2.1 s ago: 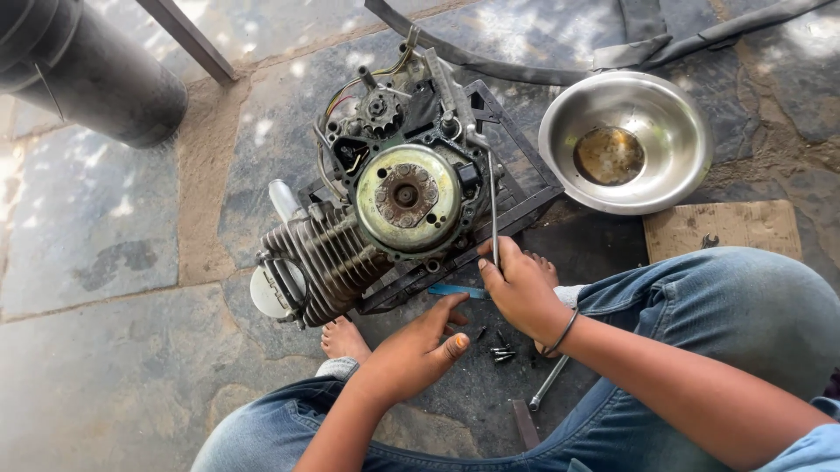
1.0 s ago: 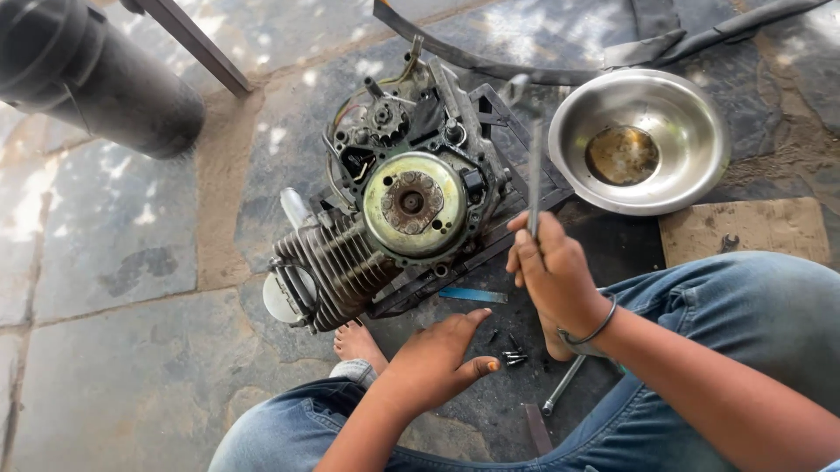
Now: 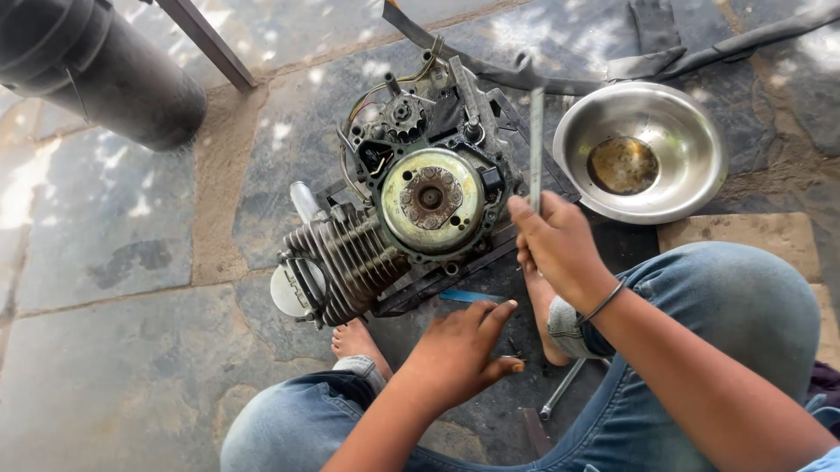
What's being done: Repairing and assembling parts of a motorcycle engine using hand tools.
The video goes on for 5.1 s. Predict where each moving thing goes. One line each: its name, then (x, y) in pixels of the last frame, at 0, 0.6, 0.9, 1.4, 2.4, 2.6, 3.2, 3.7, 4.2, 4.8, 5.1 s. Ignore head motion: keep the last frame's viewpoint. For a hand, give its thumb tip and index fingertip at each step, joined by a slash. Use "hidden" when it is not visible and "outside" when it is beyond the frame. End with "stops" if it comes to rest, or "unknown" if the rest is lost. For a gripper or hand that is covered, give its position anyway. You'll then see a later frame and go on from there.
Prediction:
long silver ring spanner: (535, 157) (530, 186) (528, 197) (524, 197) (554, 184) (549, 196) (530, 199) (545, 181) (538, 198) (564, 175) (580, 173)
left hand: (518, 369)/(511, 303) (509, 375)/(505, 321) (506, 378)/(503, 333) (492, 384)/(491, 340) (491, 380)/(488, 337) (492, 381)/(488, 339) (491, 384)/(493, 345) (489, 387)/(488, 347) (504, 398)/(503, 346) (511, 402)/(503, 340) (511, 401)/(503, 340)
right hand: (516, 203)/(517, 227) (538, 197)/(527, 217) (537, 201)/(532, 220) (518, 220)/(529, 240) (546, 222)/(544, 245) (548, 220)/(545, 243) (540, 221)/(533, 239) (553, 205)/(538, 227) (552, 204)/(540, 230) (555, 209)/(545, 233) (573, 205)/(561, 229)

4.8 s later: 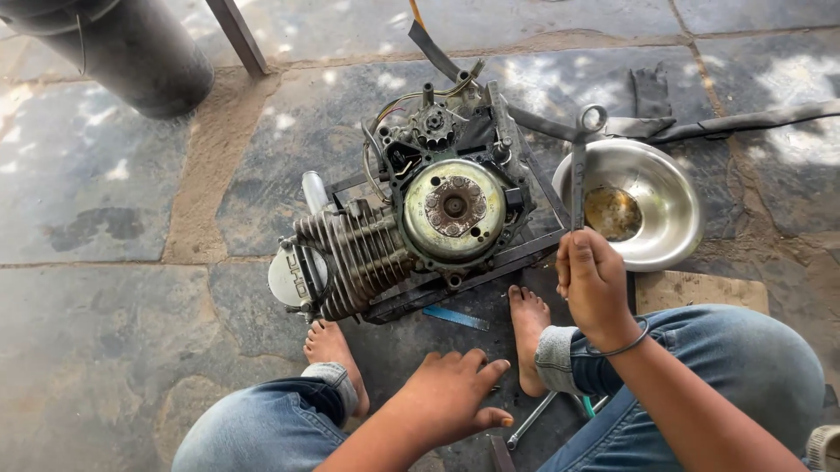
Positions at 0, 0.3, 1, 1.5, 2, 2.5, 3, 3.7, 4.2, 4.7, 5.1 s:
long silver ring spanner: (577, 203) (594, 203) (464, 297) (451, 282) (423, 280) (432, 280) (490, 276) (543, 278) (581, 242) (605, 221) (607, 200)
left hand: (508, 426)/(501, 362) (509, 426)/(503, 362) (373, 259)/(335, 213) (379, 223)/(335, 178) (360, 187)/(343, 161) (379, 190)/(358, 153) (391, 223)/(387, 178) (484, 310)/(446, 236) (469, 311)/(427, 240) (460, 313)/(420, 247) (466, 311)/(425, 249)
right hand: (566, 235)/(553, 259) (585, 233)/(571, 256) (475, 312)/(486, 320) (471, 302)/(466, 307) (432, 307)/(426, 299) (447, 308)/(441, 292) (508, 282)/(521, 278) (556, 279)/(602, 270) (603, 247)/(646, 243) (621, 226)/(661, 244) (621, 208)/(632, 240)

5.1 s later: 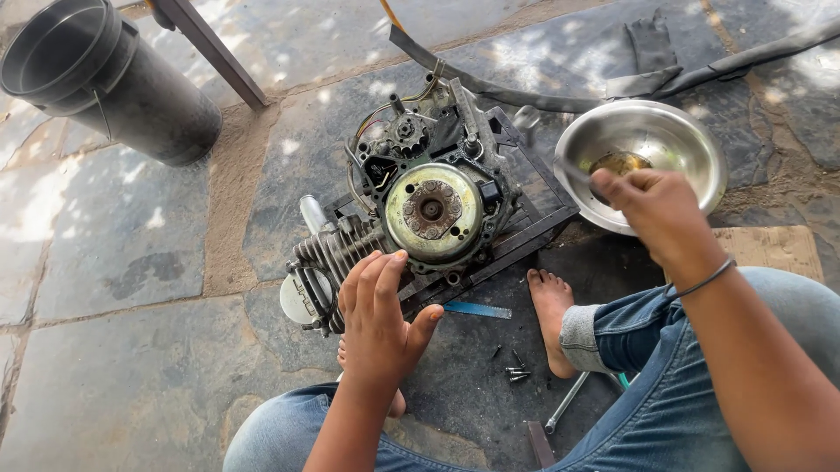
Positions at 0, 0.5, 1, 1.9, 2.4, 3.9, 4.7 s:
long silver ring spanner: (580, 177) (543, 181) (514, 190) (504, 186) (502, 170) stops
left hand: (444, 309)/(399, 256) (458, 313)/(416, 260) (464, 317)/(430, 266) (476, 324)/(463, 284) (477, 325)/(466, 288) (468, 337)/(453, 301) (468, 339)/(455, 300)
right hand: (593, 183)/(613, 212) (555, 206)/(560, 225) (522, 224)/(516, 209) (531, 228)/(520, 187) (518, 217)/(514, 182) (512, 215)/(512, 194) (509, 206)/(513, 185)

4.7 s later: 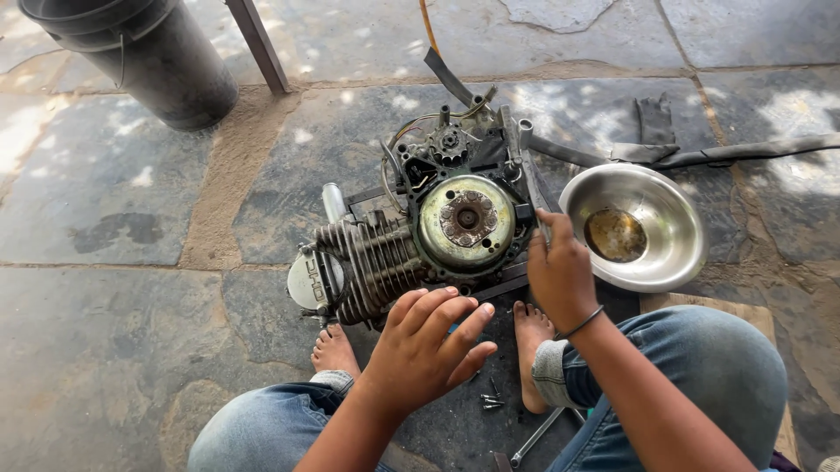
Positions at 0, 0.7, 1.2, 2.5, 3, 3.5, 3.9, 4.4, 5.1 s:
long silver ring spanner: (537, 199) (550, 194) (582, 192) (542, 242) (497, 269) (542, 255) (578, 233) (595, 238) (571, 228)
left hand: (492, 347)/(487, 306) (490, 350)/(481, 311) (493, 345)/(484, 304) (485, 336)/(478, 291) (489, 331)/(486, 291) (494, 332)/(488, 291) (489, 329)/(483, 288) (491, 327)/(489, 290) (434, 333)/(424, 299)
right hand: (537, 228)/(545, 210) (548, 228)/(556, 214) (580, 226)/(599, 194) (573, 273)/(541, 235) (510, 321)/(492, 252) (551, 279)/(525, 224) (557, 251)/(550, 206) (574, 248)/(549, 218) (573, 240)/(551, 211)

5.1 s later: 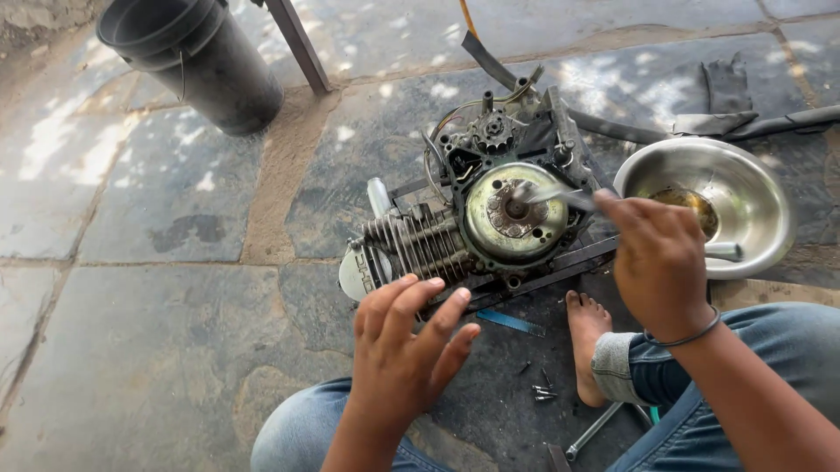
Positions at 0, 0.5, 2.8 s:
long silver ring spanner: (623, 216) (701, 206) (645, 385)
left hand: (475, 329)/(464, 295) (466, 331)/(451, 295) (375, 343)/(366, 322)
right hand: (626, 229)/(601, 198) (660, 216)/(671, 179) (696, 348)/(704, 341)

